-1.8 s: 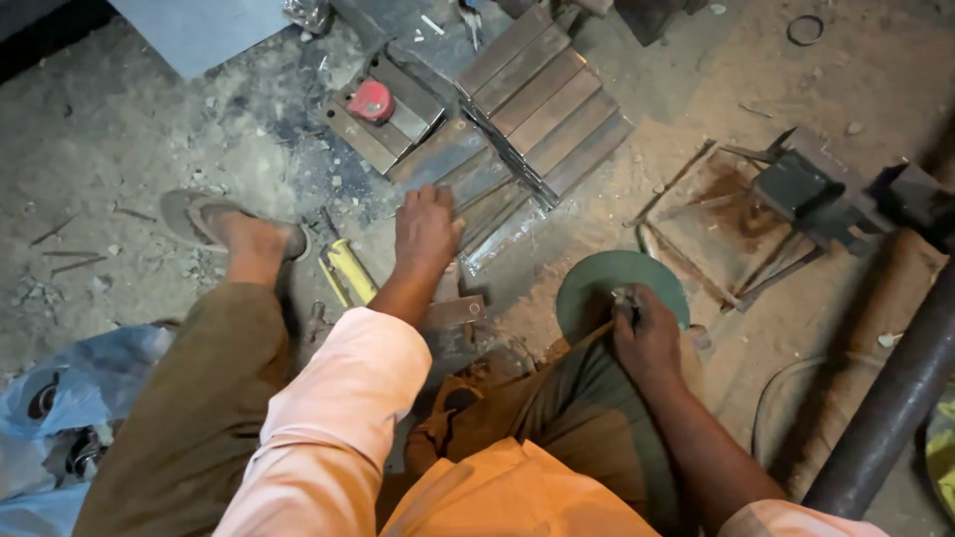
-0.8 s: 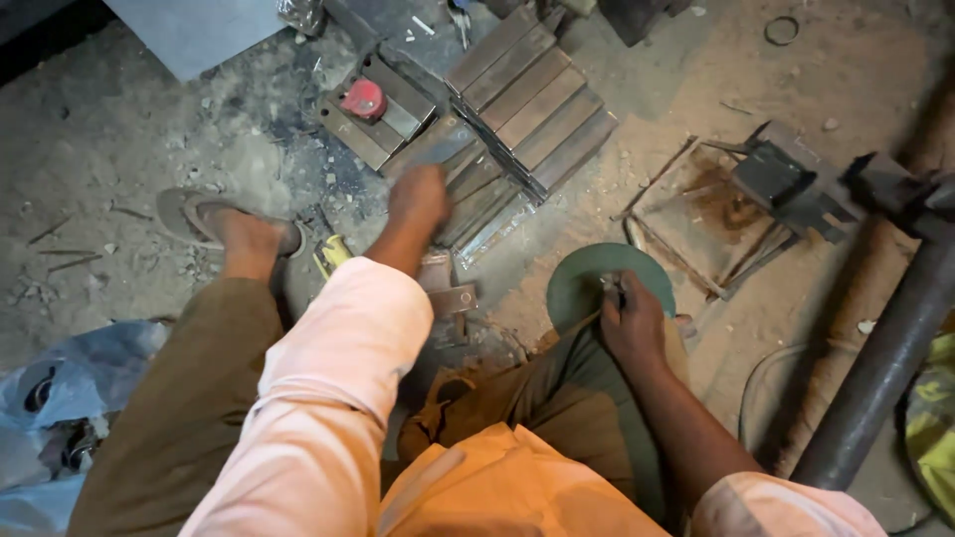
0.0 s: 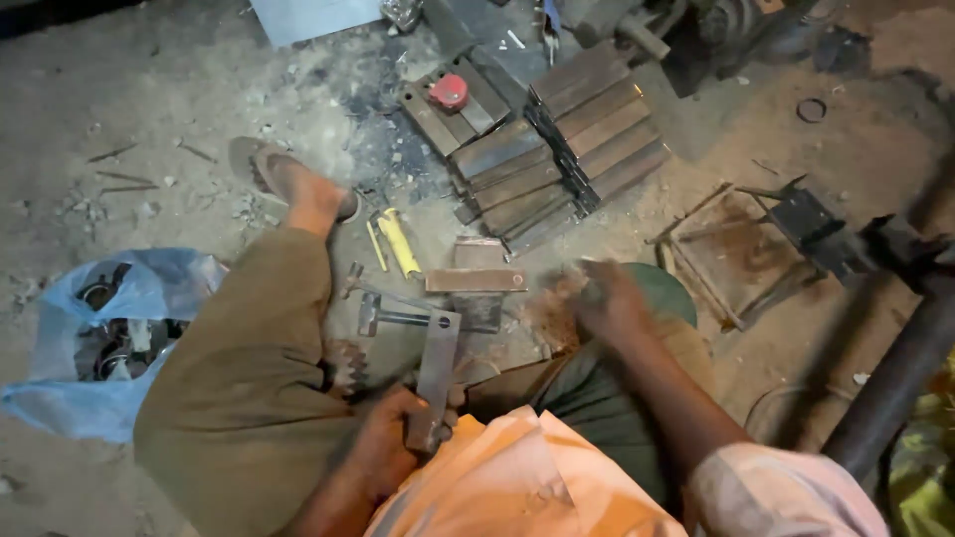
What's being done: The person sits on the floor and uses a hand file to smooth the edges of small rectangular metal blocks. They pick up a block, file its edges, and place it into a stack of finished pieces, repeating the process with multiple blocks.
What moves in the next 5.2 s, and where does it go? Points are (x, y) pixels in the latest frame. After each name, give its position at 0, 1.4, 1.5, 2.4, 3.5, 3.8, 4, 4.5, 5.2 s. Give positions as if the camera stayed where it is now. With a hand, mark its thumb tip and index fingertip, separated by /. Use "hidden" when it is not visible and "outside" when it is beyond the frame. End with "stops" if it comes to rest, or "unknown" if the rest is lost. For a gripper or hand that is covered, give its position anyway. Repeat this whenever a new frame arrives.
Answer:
grey flat metal bar with hole: (436, 376) (418, 352) (421, 352) (457, 375) (423, 339) (399, 318) (405, 322) (410, 288) (405, 271)
rusty flat metal bar: (475, 280) (477, 187) (484, 182) (512, 171) stops
rusty flat metal bar: (630, 170) (630, 170) (630, 170) (623, 160) (488, 269) (473, 280) (473, 280) (476, 271) (478, 271)
small white chalk piece: hidden (482, 177) (485, 177) hidden hidden hidden (504, 242) hidden hidden
left hand: (418, 401)/(446, 393) (418, 384)/(427, 379) (417, 387)/(428, 380) (443, 413)/(439, 396) (424, 368)/(420, 351) (432, 337)/(424, 340) (428, 332)/(432, 333) (428, 298)/(431, 298) (409, 260)/(408, 263)
right hand: (567, 297)/(580, 260) (490, 204)/(477, 182) (496, 208)/(486, 188) (592, 165)/(594, 170) (487, 301)/(494, 302) (498, 295)/(503, 296) (511, 246)/(522, 243) (526, 259)/(529, 269) (535, 275)/(533, 283)

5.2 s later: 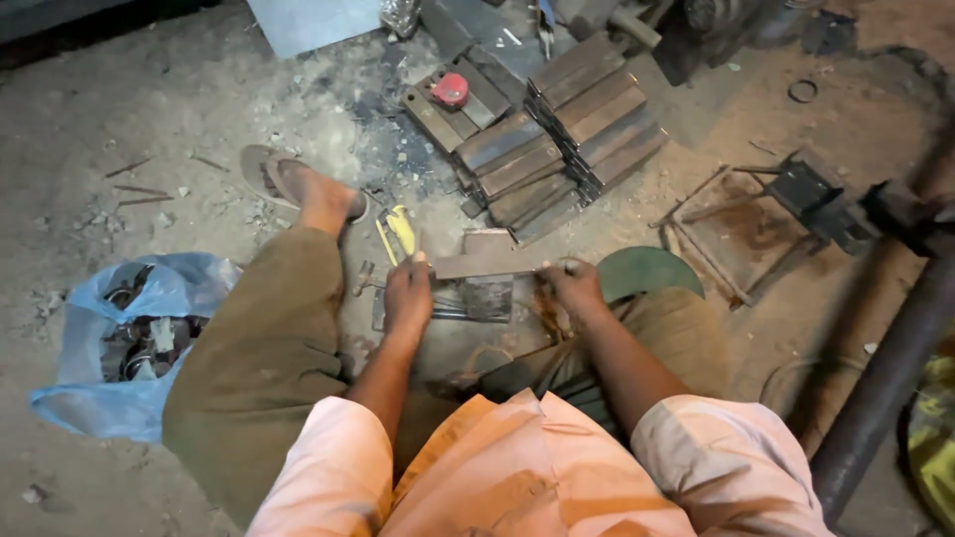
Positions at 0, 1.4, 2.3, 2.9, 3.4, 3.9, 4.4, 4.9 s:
grey flat metal bar with hole: (419, 265) (484, 255) (478, 254) (477, 250) (480, 251) (477, 251) (489, 251) (488, 251)
left hand: (423, 254)/(421, 259) (437, 271)/(443, 222) (422, 268)/(412, 226) (428, 273)/(416, 235) (427, 266)/(419, 234) (431, 270)/(420, 231) (456, 271)/(455, 233) (457, 266)/(456, 244)
right hand: (544, 267)/(543, 275) (528, 267)/(529, 239) (535, 272)/(541, 244) (536, 272)/(534, 260) (536, 268)/(539, 263) (537, 270)/(538, 263) (536, 267)/(546, 232) (531, 265)/(531, 232)

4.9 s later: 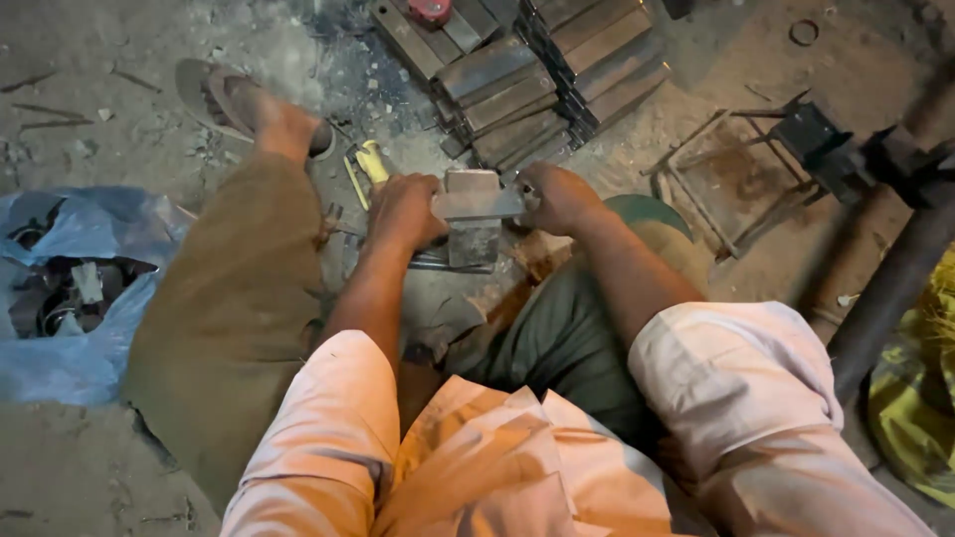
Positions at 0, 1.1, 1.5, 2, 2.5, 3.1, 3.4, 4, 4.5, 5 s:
grey flat metal bar with hole: (472, 206) (478, 213) (493, 216) stops
small white chalk piece: hidden (548, 184) (538, 215) (515, 205) (513, 205) (515, 205) (516, 204) (517, 204) (533, 198) (549, 192)
left hand: (438, 222)/(436, 197) (451, 225)/(451, 177) (496, 231)/(496, 202) (495, 219)/(492, 196) (496, 218)/(493, 196) (482, 204)/(496, 187) (481, 206)/(498, 190) (496, 216)/(494, 196) (484, 212)/(495, 193) (480, 207)/(499, 192)
right hand: (519, 222)/(519, 185) (542, 222)/(546, 187) (545, 226)/(541, 217) (516, 212)/(529, 202) (519, 208)/(523, 200) (518, 206)/(534, 192) (518, 205)/(521, 198) (519, 206)/(521, 205) (517, 211)/(530, 199) (515, 205)/(512, 199)

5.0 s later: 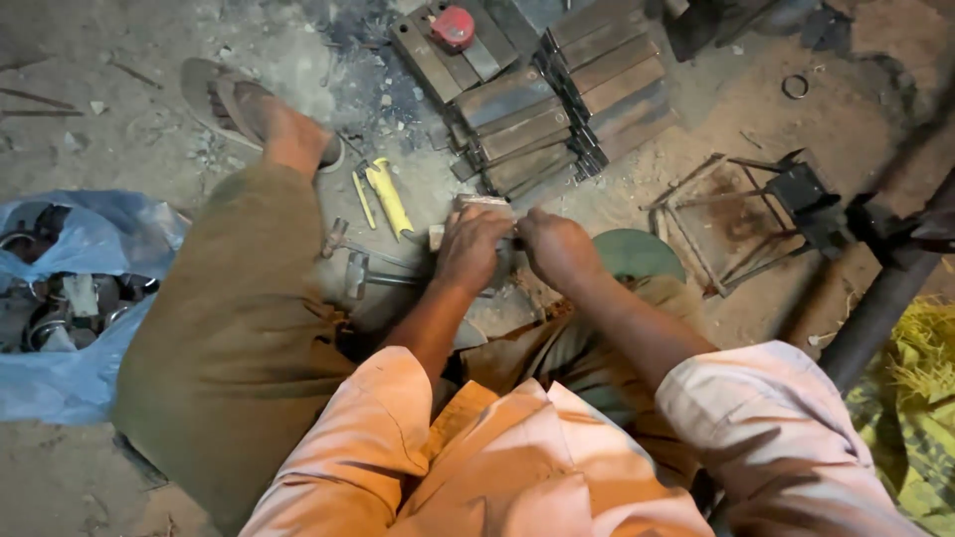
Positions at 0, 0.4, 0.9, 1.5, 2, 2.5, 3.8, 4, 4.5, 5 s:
grey flat metal bar with hole: (501, 242) (503, 246) (390, 153) (349, 248) (349, 239) (342, 243) (362, 234) (354, 230) (395, 252) (466, 258)
rusty flat metal bar: hidden hidden (471, 253) (451, 252) (523, 243) (513, 226) (539, 213) stops
rusty flat metal bar: (636, 136) (636, 136) (636, 136) (636, 136) (636, 136) (636, 136) (604, 157) (596, 172) (455, 250) (483, 285)
small white chalk piece: (561, 229) (575, 226) (521, 237) (469, 224) hidden hidden hidden hidden (479, 232) (547, 242)
left hand: (491, 237)/(512, 224) (498, 260)/(510, 235) (404, 182)/(386, 144) (356, 260)/(340, 236) (359, 263)/(346, 243) (355, 267)/(339, 246) (371, 259)/(355, 235) (372, 250)/(355, 224) (405, 275)/(393, 245) (467, 271)/(473, 248)
right hand: (527, 240)/(524, 232) (574, 232)/(575, 223) (533, 253)/(543, 222) (480, 260)/(469, 241) (545, 244)/(539, 229) (524, 245)/(513, 226) (599, 159)/(610, 162) (585, 194)/(596, 188) (490, 261)/(475, 243) (537, 265)/(540, 247)

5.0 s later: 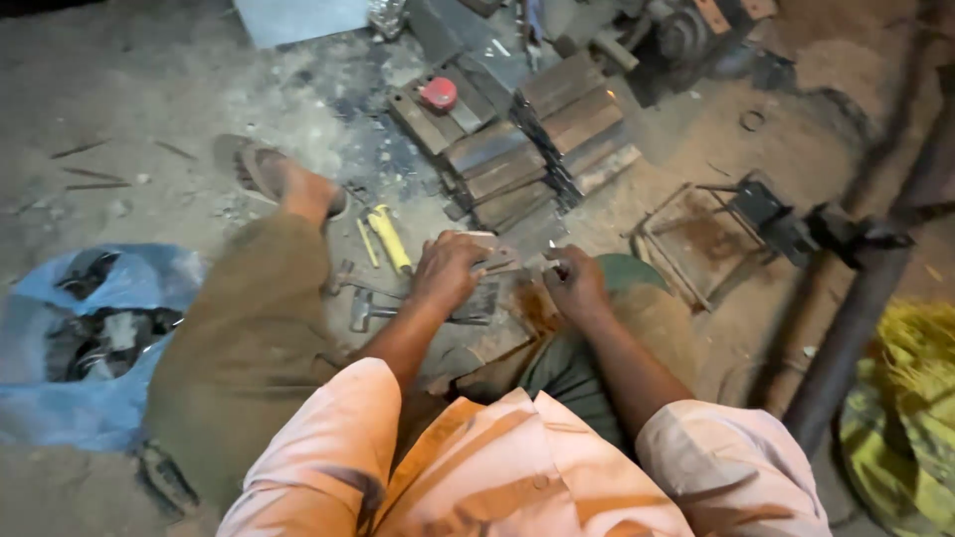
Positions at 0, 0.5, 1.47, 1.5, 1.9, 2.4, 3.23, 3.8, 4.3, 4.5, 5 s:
small white chalk piece: (554, 249) (546, 247) (533, 242) stops
left hand: (482, 274)/(486, 253) (457, 291)/(461, 249) (456, 281)/(464, 242) (458, 281)/(464, 242) (464, 288)/(464, 239) stops
right hand: (547, 270)/(548, 255) (532, 286)/(528, 249) (521, 281)/(526, 247) stops

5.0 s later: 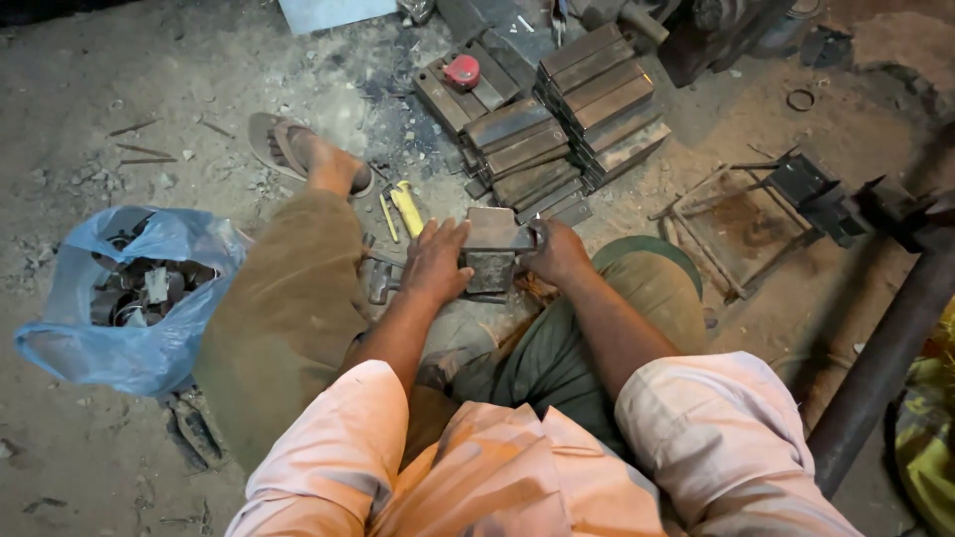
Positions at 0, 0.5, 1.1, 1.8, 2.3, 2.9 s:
small white chalk piece: (539, 218) (538, 218) (537, 216) (537, 216) (538, 217) (573, 215)
left hand: (469, 274)/(466, 221) (468, 275)/(465, 222) (470, 272)/(465, 221) (469, 274)/(465, 221) (469, 274)/(465, 221) (451, 259)/(439, 206)
right hand: (523, 262)/(530, 227) (524, 263)/(531, 224) (522, 260)/(531, 225) (522, 261)/(528, 228) (522, 261)/(531, 225) (550, 250)/(567, 224)

